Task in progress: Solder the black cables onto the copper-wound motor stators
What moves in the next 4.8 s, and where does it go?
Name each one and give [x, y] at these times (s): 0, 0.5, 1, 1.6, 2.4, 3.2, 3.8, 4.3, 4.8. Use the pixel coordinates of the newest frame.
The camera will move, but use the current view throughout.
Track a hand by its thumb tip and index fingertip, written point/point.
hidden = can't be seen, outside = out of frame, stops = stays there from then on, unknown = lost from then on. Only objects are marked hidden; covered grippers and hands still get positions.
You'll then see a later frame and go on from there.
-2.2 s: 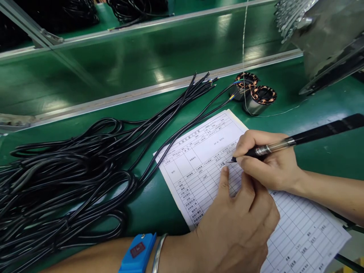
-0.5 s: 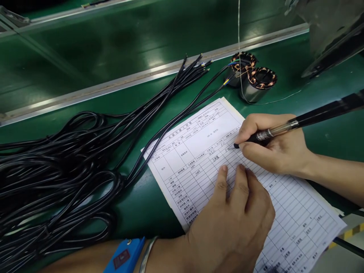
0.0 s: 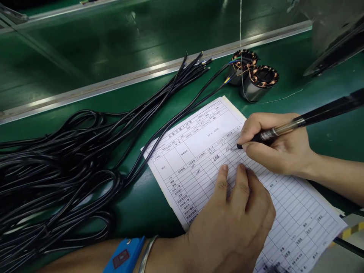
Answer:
black pen with clear barrel: [301, 121] [284, 128] [249, 142] [244, 146] [248, 142] [278, 126] [276, 131] stops
left hand: [263, 219]/[262, 184] [257, 254]/[256, 208] [245, 235]/[249, 196] [246, 235]/[253, 198] [246, 234]/[253, 196] [260, 214]/[263, 183] stops
right hand: [245, 142]/[252, 147] [244, 137]/[246, 138] [204, 164]/[202, 169] [206, 165]/[205, 171] [208, 163]/[210, 169] [222, 147]/[222, 149] [223, 150]/[225, 155] stops

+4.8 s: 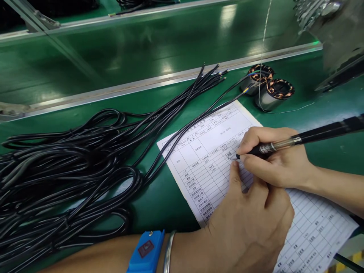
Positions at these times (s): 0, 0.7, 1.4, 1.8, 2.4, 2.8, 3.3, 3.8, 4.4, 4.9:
black pen with clear barrel: [301, 138] [301, 139] [304, 136] [304, 135] [305, 135] [305, 135] [314, 129] [321, 124] [317, 125] [317, 126]
right hand: [245, 155]/[248, 159] [246, 155]/[249, 159] [246, 154]/[250, 157] [246, 155]/[254, 158] [245, 153]/[253, 157] [247, 155]/[255, 158] [250, 148]/[259, 151] [256, 143]/[264, 145] [257, 144]/[264, 147] [260, 143]/[265, 147]

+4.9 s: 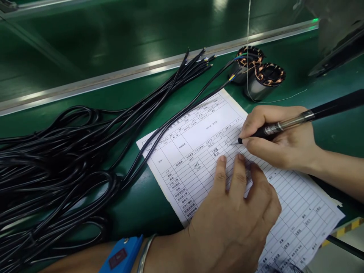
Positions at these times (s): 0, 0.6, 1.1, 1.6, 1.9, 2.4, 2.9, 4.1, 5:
black pen with clear barrel: [307, 116] [307, 116] [313, 106] [304, 116] [307, 151] [275, 137] [250, 144] [268, 126] [283, 126]
left hand: [269, 221]/[267, 181] [267, 220]/[267, 181] [268, 220]/[268, 184] [263, 256]/[260, 207] [250, 240]/[252, 198] [251, 241]/[252, 199] [252, 236]/[254, 198] [253, 236]/[253, 196] [263, 217]/[262, 186]
right hand: [247, 137]/[252, 142] [245, 137]/[251, 142] [246, 132]/[253, 134] [252, 130]/[256, 132] [239, 164]/[236, 165] [218, 159]/[220, 165] [207, 167]/[204, 171] [215, 150]/[217, 154] [226, 150]/[227, 153]

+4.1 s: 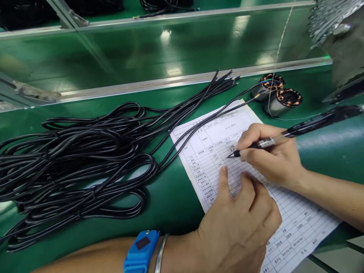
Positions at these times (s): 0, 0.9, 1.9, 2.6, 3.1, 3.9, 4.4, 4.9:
black pen with clear barrel: [291, 133] [301, 136] [301, 136] [302, 136] [303, 136] [304, 136] [308, 135] [306, 135]
left hand: [268, 228]/[268, 195] [278, 213]/[277, 189] [281, 213]/[277, 189] [282, 213]/[279, 190] [282, 214]/[279, 189] [280, 213]/[277, 189] [278, 212]/[278, 188] [281, 214]/[280, 189]
right hand: [241, 149]/[245, 151] [249, 152]/[250, 153] [250, 152]/[251, 155] [251, 152]/[253, 155] [252, 151]/[253, 153] [253, 151]/[255, 154] [254, 149]/[258, 153] [250, 150]/[256, 153]

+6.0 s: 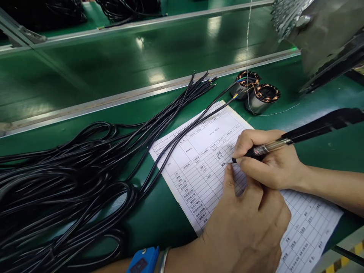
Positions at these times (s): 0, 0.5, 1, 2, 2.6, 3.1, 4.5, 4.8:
left hand: [280, 226]/[275, 195] [270, 224]/[278, 202] [273, 224]/[275, 197] [271, 228]/[279, 196] [277, 227]/[274, 194] [269, 226]/[281, 197] [274, 226]/[279, 195] [275, 224]/[280, 197]

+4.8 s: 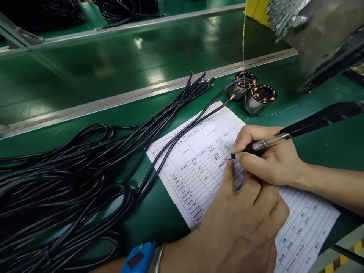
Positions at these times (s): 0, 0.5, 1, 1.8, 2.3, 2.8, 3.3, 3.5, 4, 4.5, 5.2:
black pen with clear barrel: [293, 131] [294, 130] [288, 132] [292, 132] [293, 132] [293, 131] [294, 131] [295, 131] [296, 123] hidden outside
left hand: [271, 224]/[277, 197] [277, 229]/[274, 193] [280, 230]/[272, 191] [279, 231]/[274, 192] [278, 229]/[272, 191] [279, 228]/[272, 191] [278, 229]/[272, 191] [280, 230]/[273, 191] [277, 229]/[271, 187] [271, 229]/[267, 188] [274, 231]/[267, 190]
right hand: [238, 156]/[245, 157] [242, 154]/[245, 155] [241, 156]/[243, 159] [241, 155]/[245, 158] [241, 156]/[246, 158] [241, 157]/[247, 160] [240, 156]/[248, 159] [237, 155]/[247, 157] [245, 144]/[250, 148] unknown

